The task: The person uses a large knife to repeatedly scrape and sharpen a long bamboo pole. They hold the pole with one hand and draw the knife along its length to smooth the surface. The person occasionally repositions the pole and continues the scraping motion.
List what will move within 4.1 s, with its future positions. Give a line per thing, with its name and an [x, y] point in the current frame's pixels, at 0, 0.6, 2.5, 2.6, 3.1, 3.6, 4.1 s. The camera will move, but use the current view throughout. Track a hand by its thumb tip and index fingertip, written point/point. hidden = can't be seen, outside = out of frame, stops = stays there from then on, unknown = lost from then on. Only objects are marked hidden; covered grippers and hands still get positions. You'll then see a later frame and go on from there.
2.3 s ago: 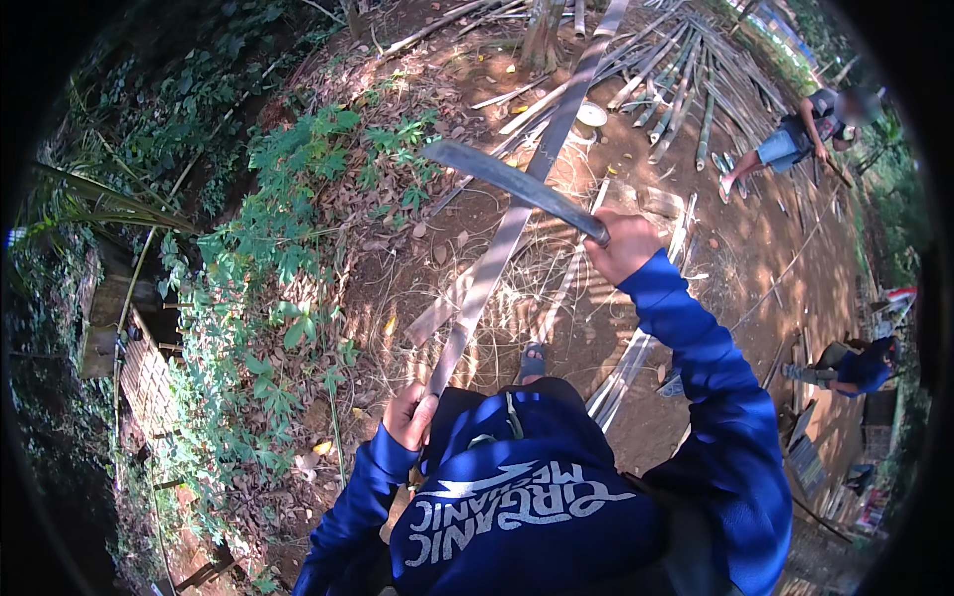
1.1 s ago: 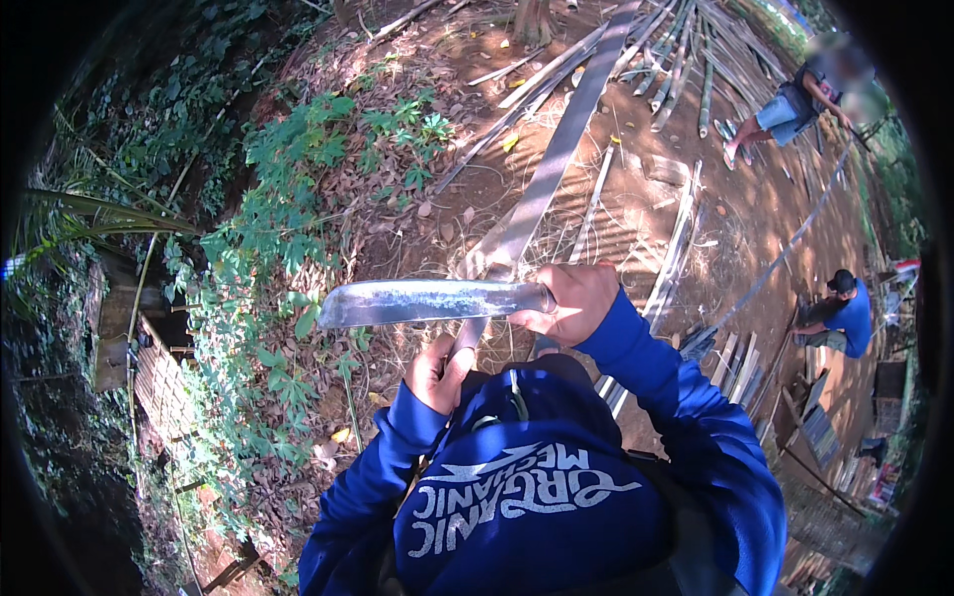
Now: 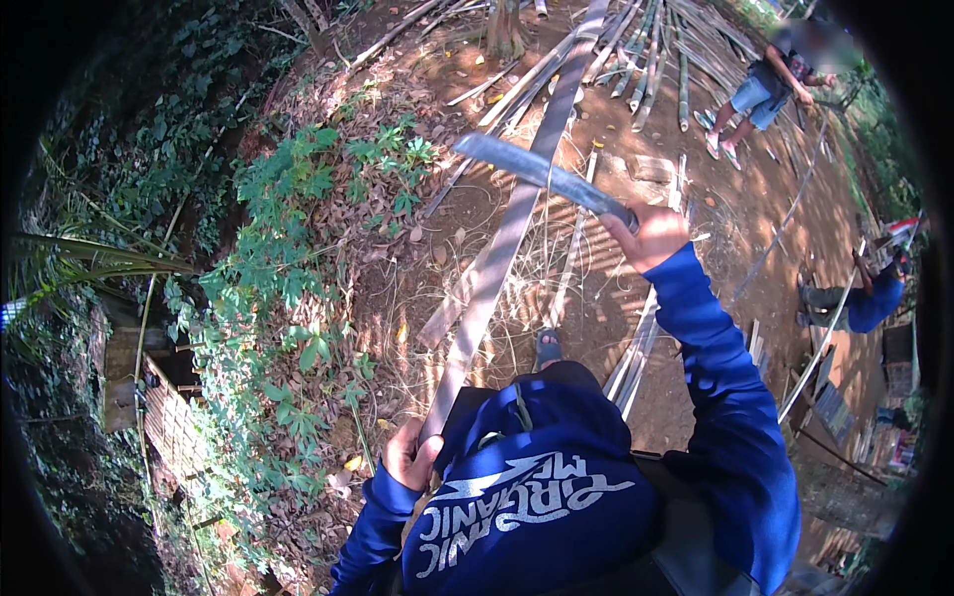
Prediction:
large steel machete: [546, 174] [585, 151] [465, 295] [478, 293] [512, 236] [516, 244] [549, 196]
long flat bamboo strip: [514, 223] [543, 227] [572, 218] [574, 217] [566, 193] [542, 198] [556, 225]
left hand: [436, 435]/[430, 446] [425, 452]/[411, 456] [510, 346]/[509, 314] [513, 348]/[512, 316] [506, 360]/[501, 343] [490, 395]/[480, 393] [479, 427]/[470, 428]
right hand: [599, 223]/[631, 225] [645, 182]/[666, 190] [544, 328]/[568, 290] [559, 306]/[584, 278] [573, 283]/[589, 251] [588, 250]/[609, 236] [616, 202]/[634, 191]

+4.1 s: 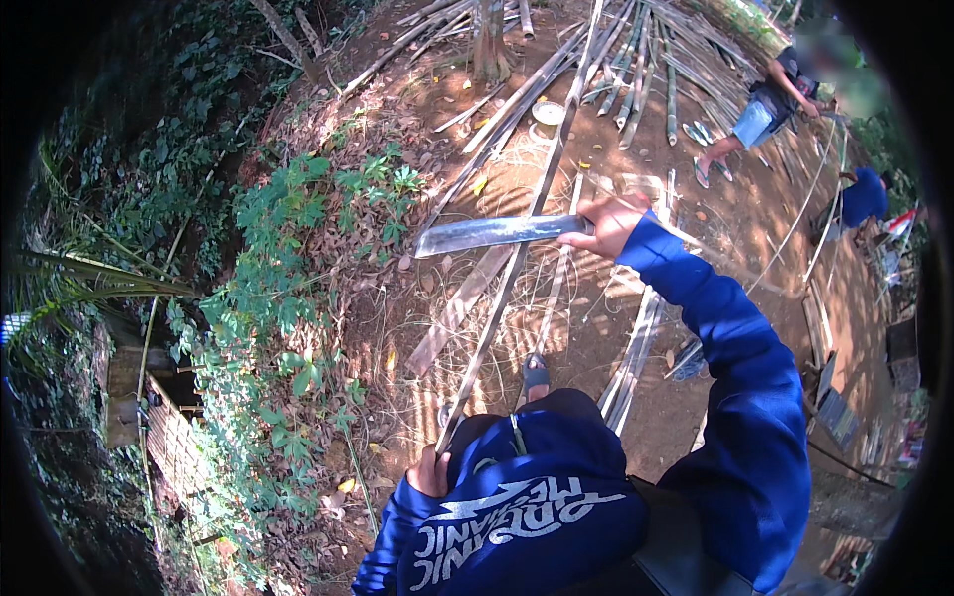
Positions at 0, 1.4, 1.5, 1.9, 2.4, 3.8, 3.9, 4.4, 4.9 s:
large steel machete: [502, 231] [583, 140] [584, 125] [438, 318] [497, 219] [527, 235] [562, 208] [722, 113] [494, 303]
long flat bamboo strip: [519, 256] [505, 283] [501, 272] [491, 251] [503, 265] [546, 219] [556, 249] [579, 290] [572, 240]
left hand: [444, 456]/[436, 456] [458, 441]/[450, 433] [458, 433]/[454, 435] [449, 420]/[442, 425] [454, 434]/[440, 444] [447, 447]/[433, 447] [443, 458]/[431, 457] [442, 465]/[427, 463] [487, 398]/[482, 388]
right hand: [570, 232]/[593, 219] [537, 182]/[543, 186] [540, 175]/[547, 183] [535, 322]/[537, 304] [581, 259]/[584, 243] [629, 222]/[634, 205] [655, 190]/[664, 180] [728, 173]/[741, 171] [589, 315]/[597, 301]

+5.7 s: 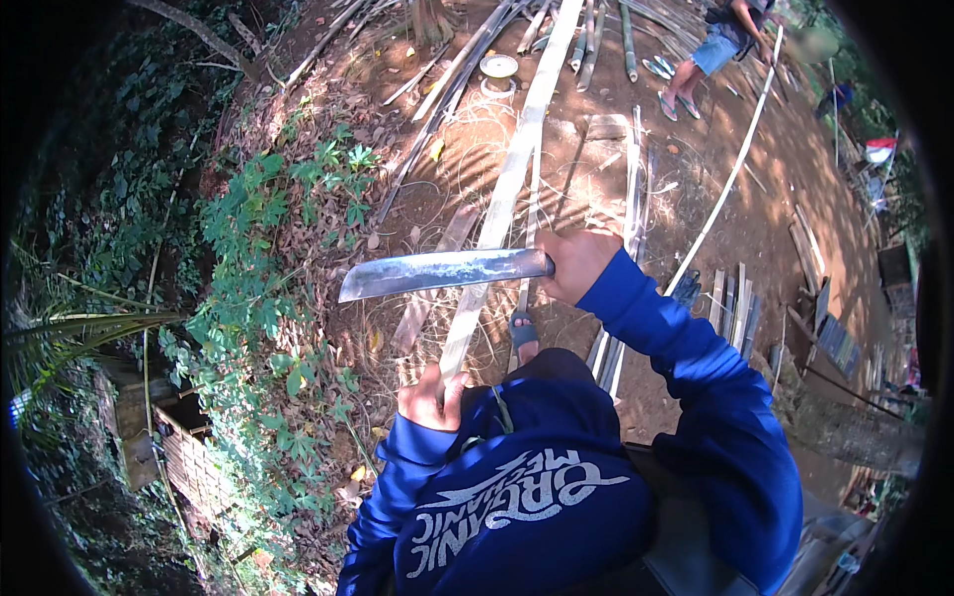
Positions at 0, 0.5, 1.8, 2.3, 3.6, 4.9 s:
large steel machete: [447, 270] [504, 144] [587, 80] [487, 160] [415, 283] [412, 329]
long flat bamboo strip: [505, 201] [507, 205] [485, 320] [484, 325] [449, 238] [435, 286]
left hand: [462, 380]/[451, 384] [456, 385]/[451, 381] [431, 437]/[414, 442] [440, 459]/[433, 454] [410, 390]/[421, 394] [400, 410]/[399, 423]
right hand: [555, 252]/[562, 237] [573, 210]/[582, 200] [607, 127]/[609, 117] [524, 226]/[520, 200] [501, 278]/[507, 260] [501, 317]/[504, 305]

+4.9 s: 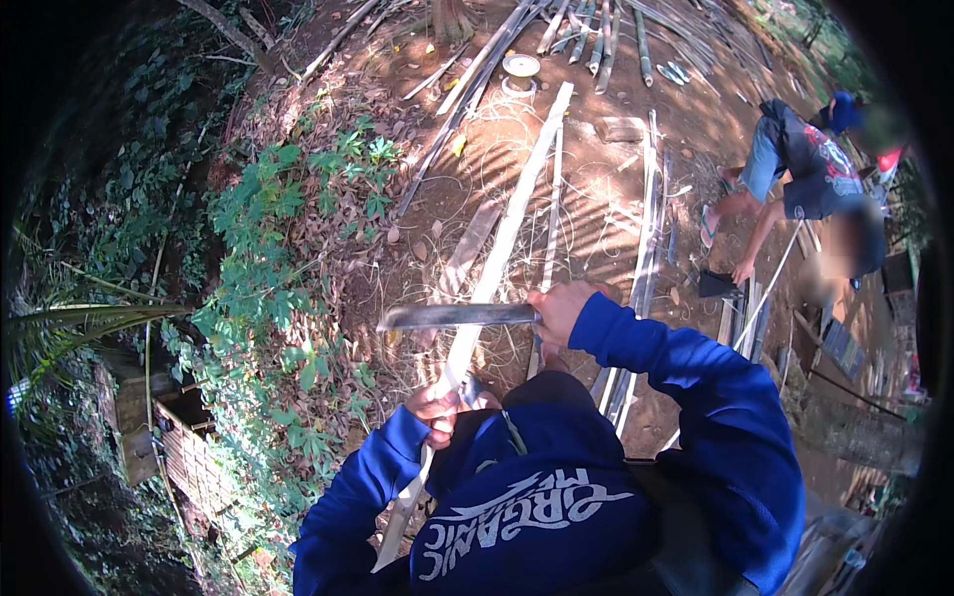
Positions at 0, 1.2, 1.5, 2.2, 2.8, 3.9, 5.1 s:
large steel machete: [461, 314] [494, 261] [535, 182] [477, 301] [531, 216] [528, 160] [587, 163]
long flat bamboo strip: [492, 268] [487, 279] [501, 274] [504, 245] [541, 246] [537, 217] [451, 244]
left hand: [453, 398]/[450, 412] [430, 446]/[429, 465] [425, 462]/[427, 478] [470, 342]/[470, 364] [468, 393]/[466, 410] [464, 401]/[464, 420] [412, 405]/[402, 402]
right hand: [553, 303]/[554, 292] [592, 239]/[592, 228] [617, 191]/[618, 182] [565, 318]/[565, 298] [610, 250]/[613, 233] [617, 178]/[616, 162] [589, 209]/[593, 215]

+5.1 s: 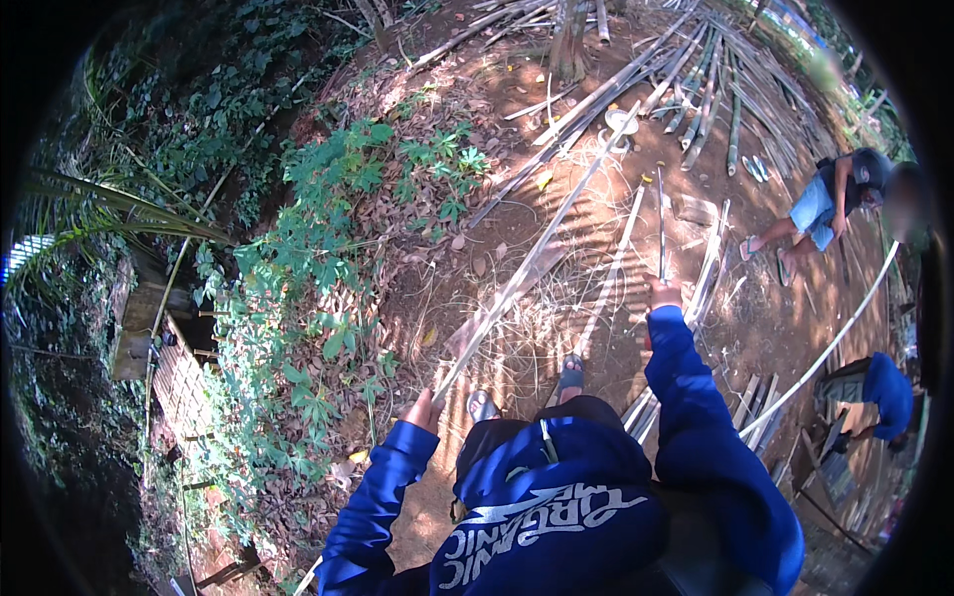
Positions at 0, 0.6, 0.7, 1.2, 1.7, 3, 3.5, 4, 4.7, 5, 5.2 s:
large steel machete: [662, 231] [573, 279] [551, 288] [508, 344] [673, 122] [596, 213] [624, 220] [670, 138] [665, 97] [776, 43] [756, 79]
long flat bamboo strip: [525, 268] [585, 219] [584, 235] [600, 249] [619, 225] [632, 192] [623, 177] [633, 185] [626, 172] [625, 193] [583, 232]
left hand: [442, 404]/[433, 399] [504, 377]/[491, 362] [501, 385]/[490, 373] [493, 404]/[484, 419] [511, 405]/[501, 419] [535, 388]/[528, 403] [529, 396]/[524, 410] [540, 403]/[535, 422] [555, 400]/[548, 411] [557, 406]/[553, 409] [526, 390]/[538, 410]
right hand: [652, 274]/[654, 280] [596, 344]/[602, 343] [581, 350]/[593, 348] [566, 365]/[595, 336] [675, 225]/[690, 224] [656, 269]/[680, 253] [694, 237]/[706, 221] [724, 202]/[729, 192] [725, 113]/[736, 114] [771, 63]/[777, 88] [761, 119]/[749, 143]

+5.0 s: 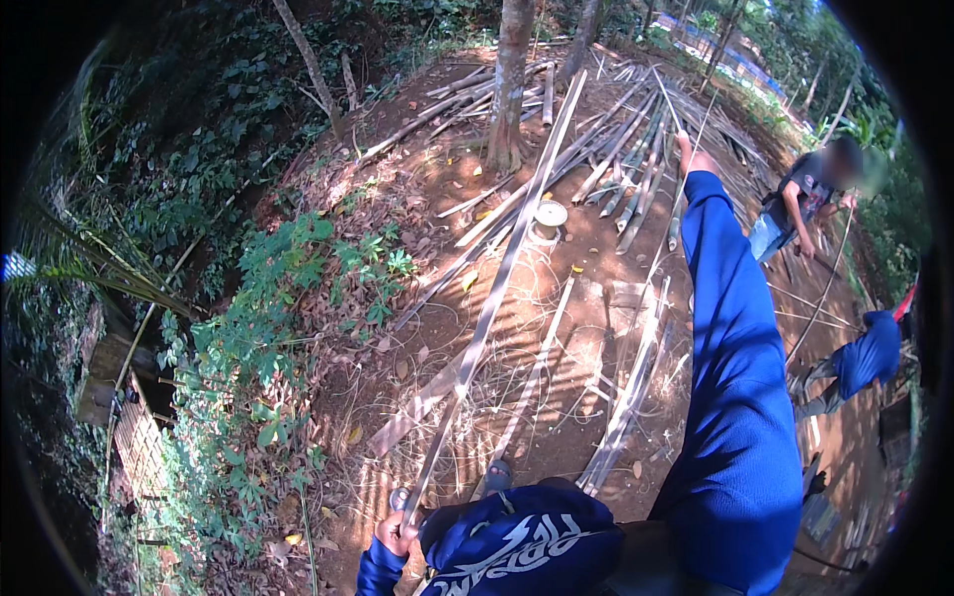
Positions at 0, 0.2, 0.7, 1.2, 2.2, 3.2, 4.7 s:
large steel machete: [669, 107] [630, 164] [324, 440] [348, 350] [527, 240] [555, 343] [434, 353]
long flat bamboo strip: [484, 320] [439, 365] [383, 350] [388, 383] [429, 372] [441, 338] [465, 373]
left hand: [411, 527]/[413, 528] [376, 513]/[397, 529] [330, 497]/[358, 526] [339, 525]/[354, 550] [339, 519]/[349, 549] [333, 493]/[349, 519] [369, 519]/[361, 522]
right hand: [661, 134]/[673, 161] [636, 210]/[627, 240] [385, 462]/[414, 433] [406, 389]/[443, 378] [551, 308]/[577, 326] [560, 376]/[542, 412] [502, 400]/[539, 382]

